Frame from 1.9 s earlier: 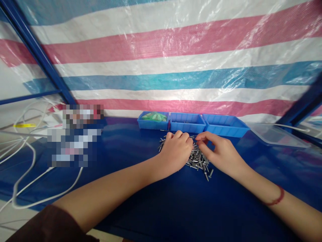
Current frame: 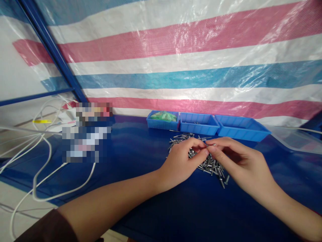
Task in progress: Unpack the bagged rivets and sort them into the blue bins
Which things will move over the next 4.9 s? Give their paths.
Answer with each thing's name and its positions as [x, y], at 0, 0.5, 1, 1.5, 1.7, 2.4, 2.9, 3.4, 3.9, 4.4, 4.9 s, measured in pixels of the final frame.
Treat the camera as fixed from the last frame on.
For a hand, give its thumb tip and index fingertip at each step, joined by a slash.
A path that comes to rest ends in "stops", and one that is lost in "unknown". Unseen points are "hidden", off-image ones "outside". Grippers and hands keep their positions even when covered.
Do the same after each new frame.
silver blind rivet: [207, 145] [205, 143] [205, 115] hidden hidden hidden hidden hidden hidden hidden hidden
silver blind rivet: hidden hidden hidden hidden hidden [204, 145] [209, 146] [208, 147] [204, 114] hidden hidden
left hand: [206, 150]/[207, 149] [203, 147]/[203, 145] [192, 141]/[195, 136] [192, 154]/[196, 148] [190, 154]/[197, 148] [202, 145]/[203, 147] [206, 147]/[208, 147] [204, 148]/[207, 147] [188, 144]/[193, 146] [194, 153]/[192, 154] [202, 149]/[203, 150]
right hand: [210, 150]/[206, 145] [205, 151]/[202, 148] [208, 118]/[206, 120] [213, 132]/[210, 133] [217, 137]/[214, 138] [208, 150]/[205, 152] [210, 151]/[206, 152] [215, 147]/[216, 150] [204, 113]/[206, 114] [208, 144]/[205, 142] [203, 153]/[200, 157]

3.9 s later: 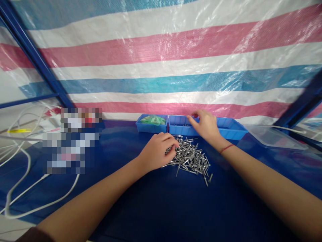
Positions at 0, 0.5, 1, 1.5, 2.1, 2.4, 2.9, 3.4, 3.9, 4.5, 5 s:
left hand: [173, 147]/[178, 148] [179, 156]/[178, 157] [184, 151]/[186, 153] [185, 150]/[186, 149] [183, 150]/[185, 153] [181, 147]/[185, 146] [167, 143]/[172, 144] [163, 159]/[166, 163] [168, 160]/[166, 166] [173, 160]/[170, 161] [173, 141]/[175, 147]
right hand: [189, 116]/[192, 117] [191, 146]/[189, 145] [186, 155]/[183, 159] [186, 154]/[184, 157] [188, 154]/[190, 155] [190, 151]/[192, 154] [191, 119]/[194, 118] [196, 144]/[193, 142] [194, 147]/[192, 149] [194, 147]/[193, 150] [187, 152]/[186, 153]

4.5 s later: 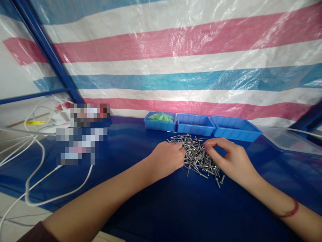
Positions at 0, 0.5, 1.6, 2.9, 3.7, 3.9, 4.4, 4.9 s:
silver blind rivet: hidden [186, 141] [202, 148] hidden hidden hidden hidden hidden
left hand: [184, 158]/[180, 159] [185, 139]/[187, 145] [203, 152]/[203, 153] [187, 159]/[183, 157] [192, 159]/[189, 157] [190, 156]/[188, 156] [193, 154]/[195, 152] [199, 156]/[195, 157]
right hand: [207, 146]/[205, 149] [201, 151]/[199, 151] [206, 152]/[203, 151] [198, 132]/[197, 130] [199, 146]/[196, 142] [200, 146]/[197, 142] [202, 146]/[198, 143] [204, 144]/[200, 143]

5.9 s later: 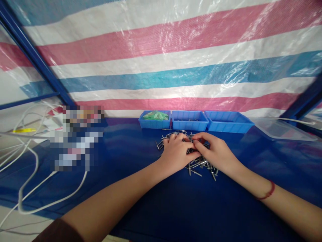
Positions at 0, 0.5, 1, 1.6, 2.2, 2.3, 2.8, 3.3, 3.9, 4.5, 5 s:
silver blind rivet: hidden [194, 133] [192, 136] [191, 139] [190, 136] [191, 127] hidden hidden hidden hidden hidden
left hand: [200, 153]/[196, 150] [192, 136]/[193, 135] [191, 141]/[191, 140] [192, 144]/[192, 143] [189, 139]/[187, 137] [184, 137]/[184, 133] [179, 142]/[184, 140] [195, 151]/[194, 149] [192, 146]/[192, 148] [194, 143]/[195, 143] [192, 142]/[193, 142]
right hand: [196, 142]/[192, 141] [194, 138]/[188, 140] [193, 139]/[192, 139] [194, 141]/[191, 141] [192, 137]/[192, 144] [193, 129]/[194, 134] [193, 120]/[192, 121] [200, 138]/[196, 138] [201, 140]/[197, 140] [197, 140]/[197, 143] [198, 142]/[194, 142]

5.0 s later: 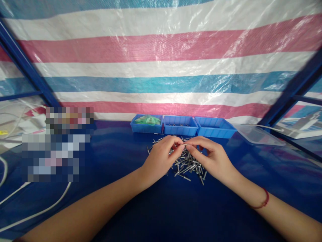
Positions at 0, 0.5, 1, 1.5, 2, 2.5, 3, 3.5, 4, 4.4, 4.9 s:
silver blind rivet: [185, 143] [186, 116] hidden hidden hidden hidden hidden hidden hidden hidden hidden
left hand: [182, 147]/[183, 147] [171, 141]/[174, 137] [184, 153]/[184, 152] [186, 146]/[183, 149] [189, 144]/[189, 144] [186, 148]/[186, 144] [185, 148]/[186, 148] [185, 149]/[184, 151] [182, 145]/[180, 141] [179, 153]/[181, 151] [187, 156]/[187, 158]
right hand: [187, 148]/[184, 148] [186, 116]/[186, 122] [195, 139]/[191, 141] [194, 141]/[189, 144] [192, 139]/[188, 144] [187, 142]/[185, 142] [185, 146]/[184, 145] [189, 147]/[189, 148] [188, 140]/[189, 145] [184, 118]/[186, 122] [192, 137]/[193, 144]

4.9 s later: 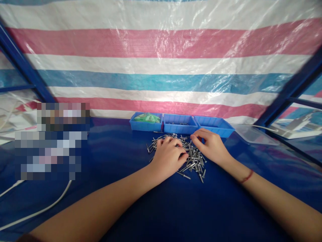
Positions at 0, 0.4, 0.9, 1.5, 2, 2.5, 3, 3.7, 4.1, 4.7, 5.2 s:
silver blind rivet: hidden hidden [184, 142] [184, 143] [183, 140] [185, 119] hidden hidden hidden hidden hidden
left hand: [187, 154]/[187, 156] [181, 147]/[181, 149] [183, 146]/[183, 146] [184, 146]/[184, 147] [184, 144]/[182, 144] [177, 147]/[181, 144] [182, 152]/[183, 152] [185, 152]/[184, 153] [181, 148]/[180, 151] [182, 141]/[184, 142] [187, 146]/[187, 146]
right hand: [193, 136]/[193, 142] [191, 140]/[190, 144] [186, 142]/[185, 145] [187, 145]/[185, 145] [184, 146]/[183, 146] [187, 121]/[186, 123] [190, 134]/[188, 135] [190, 142]/[187, 144] [190, 143]/[187, 144] [187, 144]/[186, 148] [190, 143]/[189, 145]

